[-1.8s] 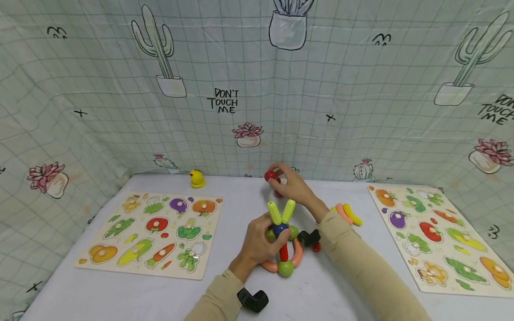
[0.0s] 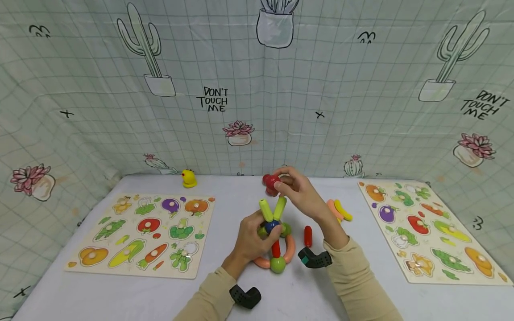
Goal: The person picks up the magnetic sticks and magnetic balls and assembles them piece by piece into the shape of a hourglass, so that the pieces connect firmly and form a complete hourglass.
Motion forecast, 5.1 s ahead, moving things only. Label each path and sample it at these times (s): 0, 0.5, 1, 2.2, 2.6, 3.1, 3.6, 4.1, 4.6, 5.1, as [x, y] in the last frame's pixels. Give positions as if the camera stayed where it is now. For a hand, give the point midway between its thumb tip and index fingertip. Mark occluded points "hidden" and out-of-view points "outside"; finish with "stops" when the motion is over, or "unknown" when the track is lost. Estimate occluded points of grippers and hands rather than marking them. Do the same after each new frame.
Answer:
red magnetic ball: [273, 182] [270, 183] [264, 187] [259, 191] stops
right hand: [277, 180] [274, 183] [268, 187] [263, 191] [266, 185] [275, 178] [278, 179] [278, 185] [273, 187] [271, 192]

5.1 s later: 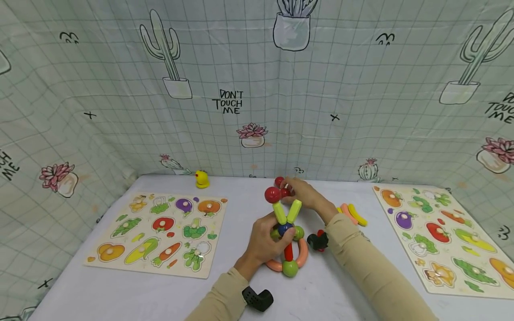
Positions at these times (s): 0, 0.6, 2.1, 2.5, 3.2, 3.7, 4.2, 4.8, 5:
red magnetic ball: [273, 194] [273, 194] [271, 197] [267, 199] stops
red magnetic ball: [285, 191] [290, 184] [298, 192] stops
right hand: [284, 194] [288, 185] [299, 191] [295, 190] [294, 190] [298, 187] [297, 189] [308, 189] [318, 192]

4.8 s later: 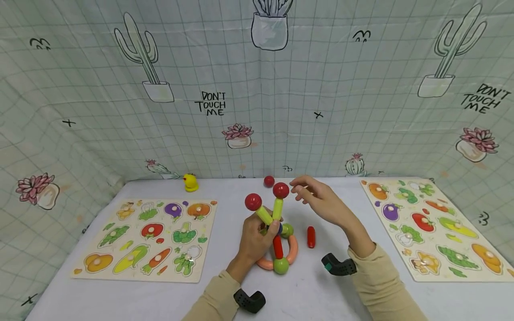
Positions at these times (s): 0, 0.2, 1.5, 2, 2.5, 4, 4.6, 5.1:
yellow curved magnetic stick: hidden hidden [341, 205] [342, 205] [342, 197] [317, 175] [302, 173] [288, 168]
right hand: [295, 187] [305, 190] [342, 206] [340, 207] [340, 196] [315, 168] [302, 166] [287, 162]

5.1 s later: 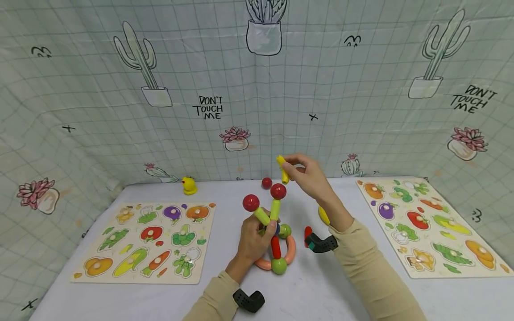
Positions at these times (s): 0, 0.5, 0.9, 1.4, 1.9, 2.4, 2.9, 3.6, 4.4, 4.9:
yellow curved magnetic stick: [284, 169] [271, 171] [261, 176] [259, 187] [259, 190] [265, 188] [266, 188] [263, 185] stops
right hand: [284, 163] [270, 166] [260, 172] [257, 184] [258, 183] [286, 175] [303, 213] [308, 242] [310, 238] [307, 227]

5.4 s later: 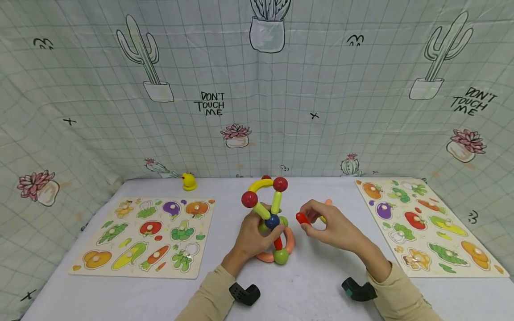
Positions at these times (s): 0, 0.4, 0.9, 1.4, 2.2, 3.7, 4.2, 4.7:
short red magnetic stick: [303, 218] [300, 216] [296, 215] [286, 214] [279, 214] stops
right hand: [303, 221] [300, 219] [298, 216] [289, 214] [282, 215] [284, 197] [276, 192] [269, 185]

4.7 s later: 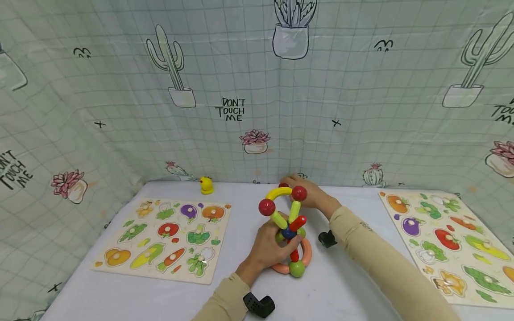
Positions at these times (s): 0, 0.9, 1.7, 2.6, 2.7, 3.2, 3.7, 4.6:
red magnetic ball: [284, 186] [288, 186] [291, 184] [312, 186] [315, 187] [320, 191] [322, 195] [321, 203]
right hand: [286, 192] [286, 192] [288, 189] [307, 188] [309, 189] [314, 191] [316, 195] [317, 202]

